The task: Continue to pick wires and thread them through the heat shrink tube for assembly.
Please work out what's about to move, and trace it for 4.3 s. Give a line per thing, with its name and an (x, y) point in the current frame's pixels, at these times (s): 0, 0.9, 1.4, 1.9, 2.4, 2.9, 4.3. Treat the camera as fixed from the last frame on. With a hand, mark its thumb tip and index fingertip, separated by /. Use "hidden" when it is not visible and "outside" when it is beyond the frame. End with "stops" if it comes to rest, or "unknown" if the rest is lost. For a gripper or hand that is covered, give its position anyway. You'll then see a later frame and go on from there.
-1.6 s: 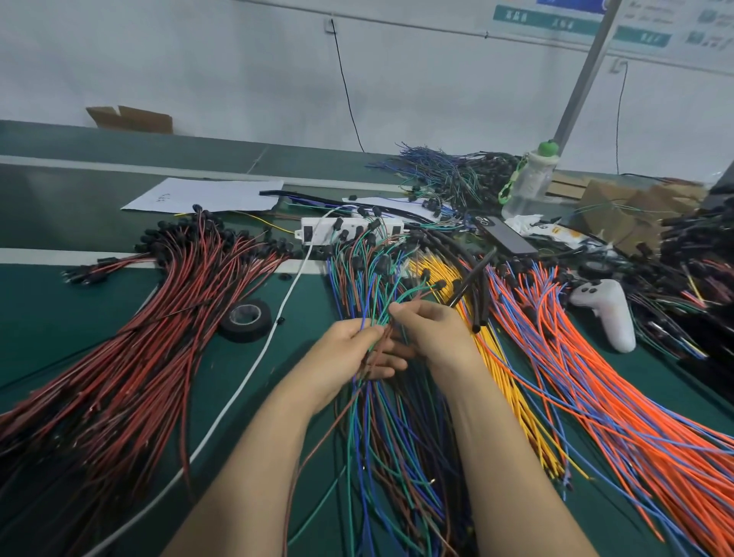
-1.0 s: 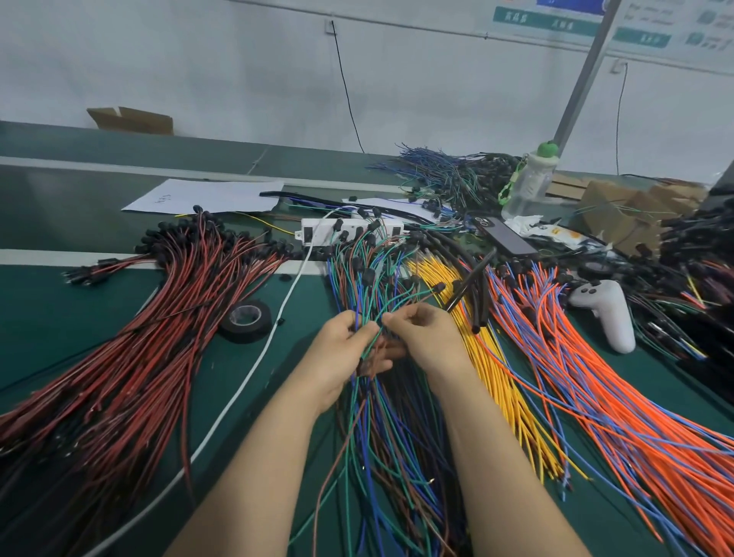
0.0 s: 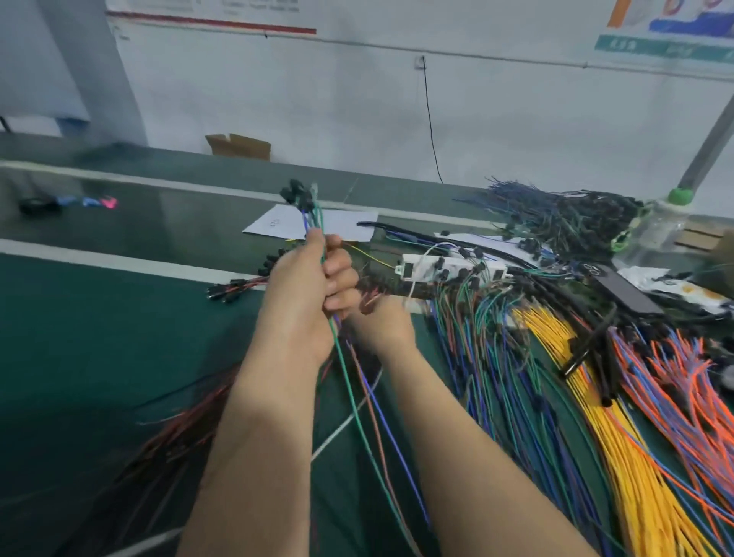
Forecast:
multicolored wire bundle: (333, 327) (479, 315) (482, 347) (499, 349) (474, 392) (461, 405) (548, 394)
left hand: (319, 225)/(337, 242) (501, 206)/(532, 224) (499, 233)/(517, 243) (530, 242)/(531, 238) (491, 316)/(507, 324) (483, 339)/(499, 346) (572, 300)/(583, 326)
right hand: (346, 308)/(358, 323) (694, 172)/(696, 191) (655, 326)/(631, 320) (617, 403)/(622, 405) (575, 386)/(585, 368) (609, 357)/(603, 369) (583, 286)/(598, 294)

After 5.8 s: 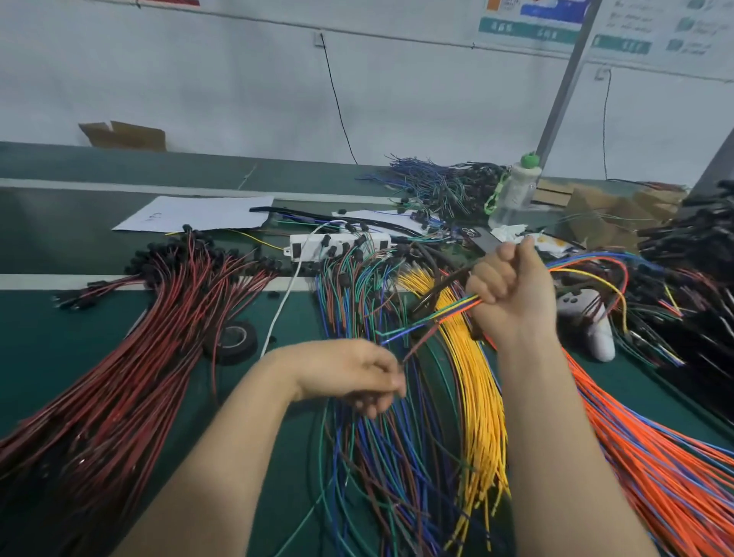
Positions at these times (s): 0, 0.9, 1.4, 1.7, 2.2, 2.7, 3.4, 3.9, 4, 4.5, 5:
multicolored wire bundle: (510, 287) (508, 294) (497, 304) (500, 314) (494, 316) (502, 334) (480, 330) (554, 333) (555, 334) (552, 320) (531, 307)
black heat shrink tube: (442, 285) (442, 285) (442, 285) (442, 285) (442, 285) (442, 285) (442, 285) (463, 269) (464, 268) (441, 271) (343, 274)
left hand: (405, 379)/(402, 396) (421, 322)/(433, 340) (412, 301)/(431, 316) (422, 319)/(427, 330) (415, 346)/(416, 348) (427, 337)/(429, 338) (370, 282)/(416, 287) (434, 302)/(425, 290) (429, 292)/(426, 286) (314, 280)/(334, 280) (231, 258)/(240, 264)
right hand: (522, 236)/(506, 257) (492, 253)/(477, 277) (479, 270)/(454, 292) (487, 276)/(464, 295) (470, 280)/(451, 304) (477, 291)/(469, 306) (452, 288)/(431, 314) (543, 296)/(510, 310) (544, 298)/(510, 309) (489, 287)/(495, 295) (452, 287)/(450, 304)

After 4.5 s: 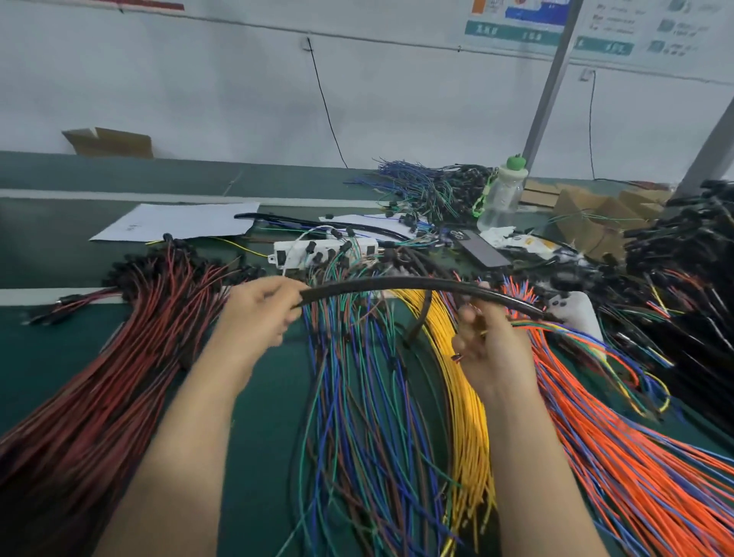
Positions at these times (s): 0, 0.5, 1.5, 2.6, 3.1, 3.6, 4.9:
multicolored wire bundle: (539, 326) (515, 316) (513, 357) hidden hidden (470, 337) (414, 333)
black heat shrink tube: (419, 283) (320, 285) (279, 360) (273, 368) (276, 368) (277, 376) (235, 378)
left hand: (293, 291)/(314, 291) (203, 271)/(213, 277) (388, 330)/(387, 331) (383, 326)/(386, 323) (389, 330)/(395, 328) (397, 329)/(396, 327) (374, 322)/(386, 321)
right hand: (474, 294)/(481, 302) (436, 295)/(434, 312) (502, 302)/(479, 311) unknown

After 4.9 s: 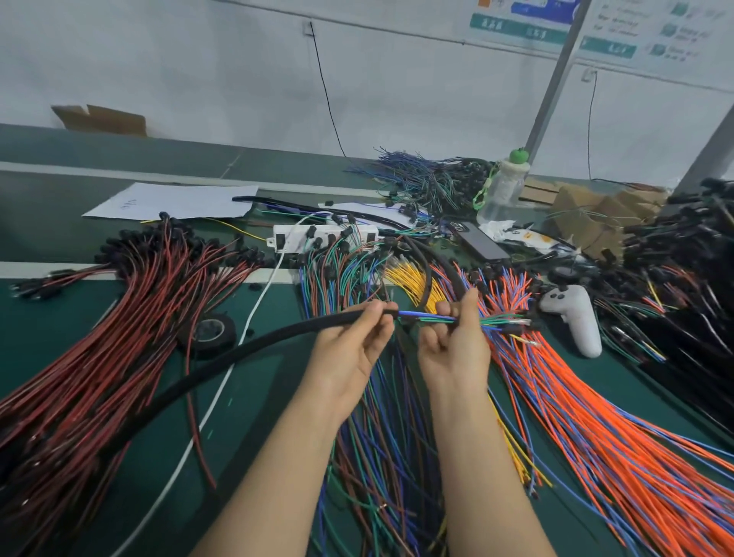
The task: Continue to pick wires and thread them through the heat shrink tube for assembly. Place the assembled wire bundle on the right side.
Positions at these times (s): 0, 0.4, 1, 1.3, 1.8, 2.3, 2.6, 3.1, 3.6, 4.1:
multicolored wire bundle: (419, 316) (383, 321) (314, 307) (293, 313) (290, 316) (474, 230) outside outside outside hidden
black heat shrink tube: (239, 353) (257, 358) (273, 315) (284, 315) (284, 318) (474, 230) outside outside outside hidden
left hand: (378, 305)/(389, 305) (395, 312)/(405, 311) (331, 281)/(350, 283) (329, 282)/(348, 283) (344, 284)/(364, 286) (529, 177)/(529, 216) outside outside (589, 190)/(599, 192) (142, 301)/(156, 285)
right hand: (471, 288)/(456, 310) (459, 289)/(437, 310) (464, 286)/(427, 291) (437, 280)/(405, 276) (449, 291)/(423, 294) (627, 153)/(578, 169) outside outside (640, 205)/(633, 189) (189, 308)/(211, 307)

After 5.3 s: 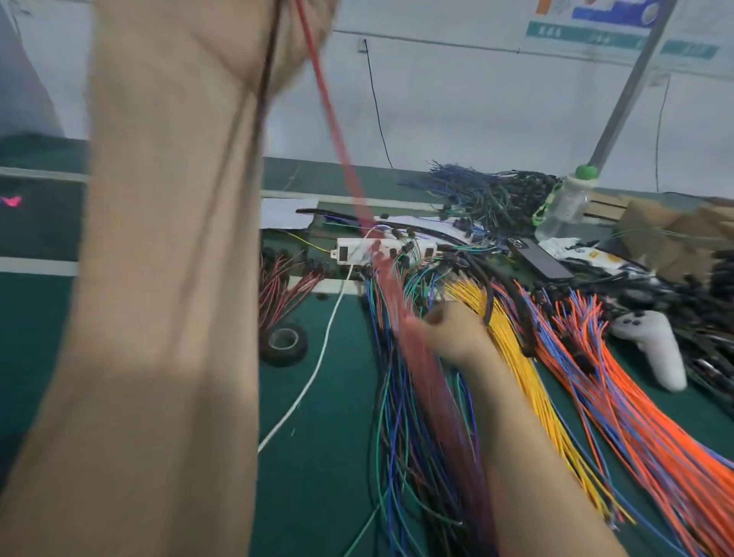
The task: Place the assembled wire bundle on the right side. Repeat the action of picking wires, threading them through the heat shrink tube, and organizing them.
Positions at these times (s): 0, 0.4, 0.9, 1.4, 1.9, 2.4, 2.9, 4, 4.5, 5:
red, green and blue wire bundle: hidden (364, 387) (366, 384) (377, 357) (345, 360) (374, 354) (375, 346) (383, 359) (395, 362) (404, 369)
right hand: (402, 318)/(424, 344) (443, 307)/(433, 320) (394, 335)/(403, 357) (479, 261)/(471, 268) (466, 265)/(459, 242) (504, 255)/(511, 234) (528, 276)/(534, 266) (465, 290)/(455, 283) (494, 253)/(488, 253) (457, 276)/(455, 279)

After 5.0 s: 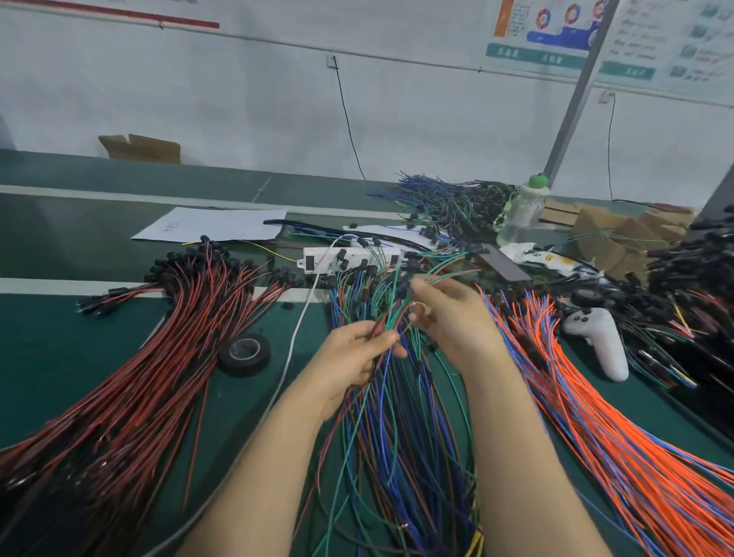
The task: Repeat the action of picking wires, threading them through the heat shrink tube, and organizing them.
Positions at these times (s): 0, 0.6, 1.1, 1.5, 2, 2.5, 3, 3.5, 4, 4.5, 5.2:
red, green and blue wire bundle: (364, 373) (359, 386) (362, 391) (360, 392) (357, 394) (358, 395) (356, 395) (348, 390) (353, 386) (326, 349) (354, 384)
left hand: (392, 332)/(397, 339) (377, 344)/(383, 354) (388, 351)/(386, 353) (383, 337)/(389, 350) (378, 336)/(372, 352) (387, 347)/(385, 359) (387, 352)/(377, 367) (378, 340)/(376, 355) (394, 337)/(393, 346) (331, 251)/(341, 266) (371, 318)/(386, 322)
right hand: (413, 280)/(411, 283) (408, 328)/(405, 320) (400, 312)/(397, 332) (403, 325)/(409, 332) (402, 322)/(410, 335) (400, 321)/(408, 339) (389, 320)/(393, 337) (401, 312)/(406, 338) (388, 315)/(386, 347) (469, 357)/(482, 356) (501, 319)/(501, 326)

